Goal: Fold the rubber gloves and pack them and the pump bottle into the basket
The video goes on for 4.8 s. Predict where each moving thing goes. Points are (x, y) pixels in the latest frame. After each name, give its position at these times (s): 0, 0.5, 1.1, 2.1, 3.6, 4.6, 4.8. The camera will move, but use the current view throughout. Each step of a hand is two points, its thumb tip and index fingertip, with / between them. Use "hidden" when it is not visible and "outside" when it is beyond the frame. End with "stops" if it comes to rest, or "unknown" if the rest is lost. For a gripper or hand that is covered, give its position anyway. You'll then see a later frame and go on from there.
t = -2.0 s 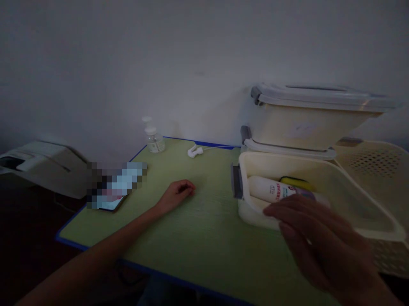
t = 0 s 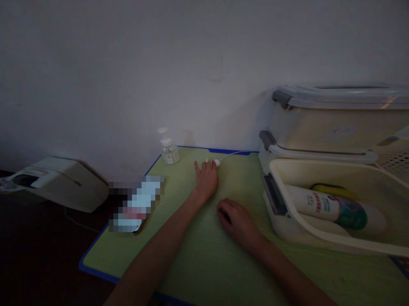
white trigger spray head with tube: (213, 162) (212, 167) (207, 174) (182, 247) (303, 189) (301, 215) (304, 215)
left hand: (214, 171)/(214, 162) (213, 171)/(216, 170) (207, 182)/(209, 177) (175, 267)/(184, 240) (303, 189)/(305, 177) (296, 212)/(293, 204) (295, 211)/(293, 203)
right hand: (222, 211)/(219, 216) (221, 212)/(218, 216) (221, 212)/(218, 216) (222, 213)/(211, 197) (390, 204)/(374, 210) (373, 224)/(366, 231) (395, 202)/(376, 203)

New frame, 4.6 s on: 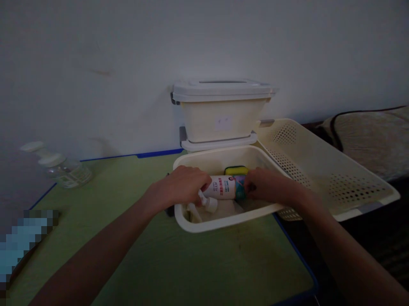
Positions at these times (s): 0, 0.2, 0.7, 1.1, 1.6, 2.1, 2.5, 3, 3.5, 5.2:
left hand: (201, 200)/(200, 192) (200, 199)/(200, 192) (200, 200)/(200, 191) (199, 199)/(200, 190) (201, 199)/(208, 193) (201, 193)/(213, 201) (203, 176)/(215, 181) (205, 175)/(214, 180) (198, 168)/(207, 172) unknown
right hand: (252, 190)/(250, 196) (260, 169)/(255, 172) (261, 161)/(260, 167) (254, 170)/(249, 172) (250, 178)/(243, 175) (251, 180)/(239, 174) (254, 170)/(244, 168) (250, 173)/(244, 172) (255, 164)/(243, 159) (125, 231)/(119, 241)

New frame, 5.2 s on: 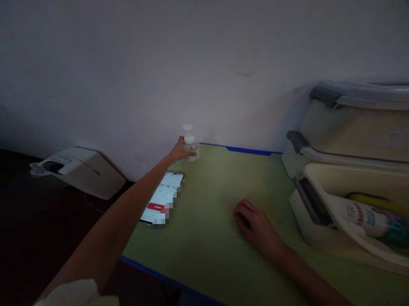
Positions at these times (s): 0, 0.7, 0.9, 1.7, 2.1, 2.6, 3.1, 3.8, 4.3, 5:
clear pump bottle: hidden (236, 174) (247, 186) (247, 192) (243, 187) (252, 186) (246, 192) (247, 191) (245, 191) (243, 196)
right hand: (239, 214)/(235, 220) (246, 208)/(248, 186) (241, 207)/(258, 179) (239, 215)/(255, 179) (234, 216)/(252, 181) (255, 203)/(262, 187) (269, 191)/(249, 187) (246, 208)/(262, 188) (247, 209)/(263, 189) (253, 216)/(260, 195)

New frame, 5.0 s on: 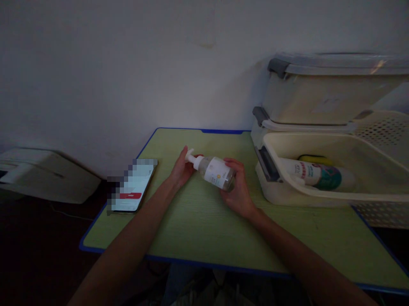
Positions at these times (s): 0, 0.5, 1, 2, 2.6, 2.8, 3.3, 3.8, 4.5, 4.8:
clear pump bottle: (214, 171) (214, 170) (255, 159) (341, 140) (328, 155) (327, 154) (326, 155) (323, 155) (325, 155) (328, 158)
left hand: (186, 147)/(199, 154) (179, 140)/(197, 151) (188, 121)/(210, 140) (340, 122)/(323, 106) (294, 158)/(300, 136) (290, 161)/(294, 150) (294, 155)/(285, 154) (289, 157)/(279, 156) (292, 155)/(285, 150) (294, 157)/(289, 153)
right hand: (223, 186)/(225, 165) (219, 184)/(226, 162) (268, 183)/(287, 146) (333, 162)/(338, 135) (343, 166)/(335, 144) (343, 166)/(333, 145) (350, 164)/(331, 141) (348, 164)/(326, 141) (343, 169)/(337, 140) (346, 170)/(339, 149)

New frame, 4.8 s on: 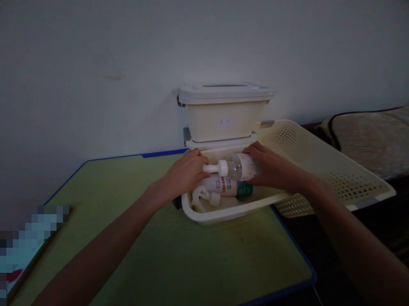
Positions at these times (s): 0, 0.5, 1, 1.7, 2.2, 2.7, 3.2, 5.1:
clear pump bottle: (238, 167) (240, 188) (238, 192) (233, 193) (231, 192) (231, 190) (234, 192) hidden
white box lid with gray handle: (226, 88) (226, 88) (226, 88) (226, 88) (226, 88) (226, 88) (226, 88) (237, 160)
left hand: (208, 172)/(206, 168) (205, 198)/(205, 187) (207, 179)/(208, 186) (209, 182)/(208, 185) (207, 179)/(208, 183) (206, 175)/(202, 172) (183, 97)/(170, 79) (190, 203)/(177, 173)
right hand: (248, 175)/(241, 158) (257, 184)/(240, 174) (254, 190)/(236, 177) (251, 193)/(234, 178) (250, 194)/(233, 176) (252, 190)/(235, 174) (280, 76)/(276, 76) (308, 180)/(296, 154)

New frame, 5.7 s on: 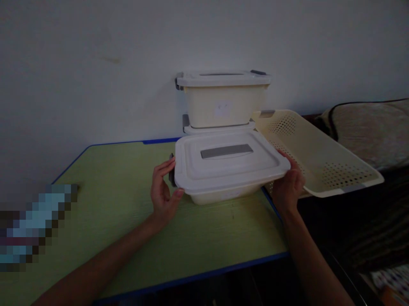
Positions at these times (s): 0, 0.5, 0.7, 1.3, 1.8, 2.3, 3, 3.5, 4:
left hand: (182, 188)/(176, 163) (184, 193)/(182, 168) (179, 194)/(182, 168) (177, 190)/(181, 168) (174, 184)/(170, 162) (178, 190)/(170, 161) (179, 191)/(169, 161) (183, 192)/(170, 160) (186, 191)/(171, 159)

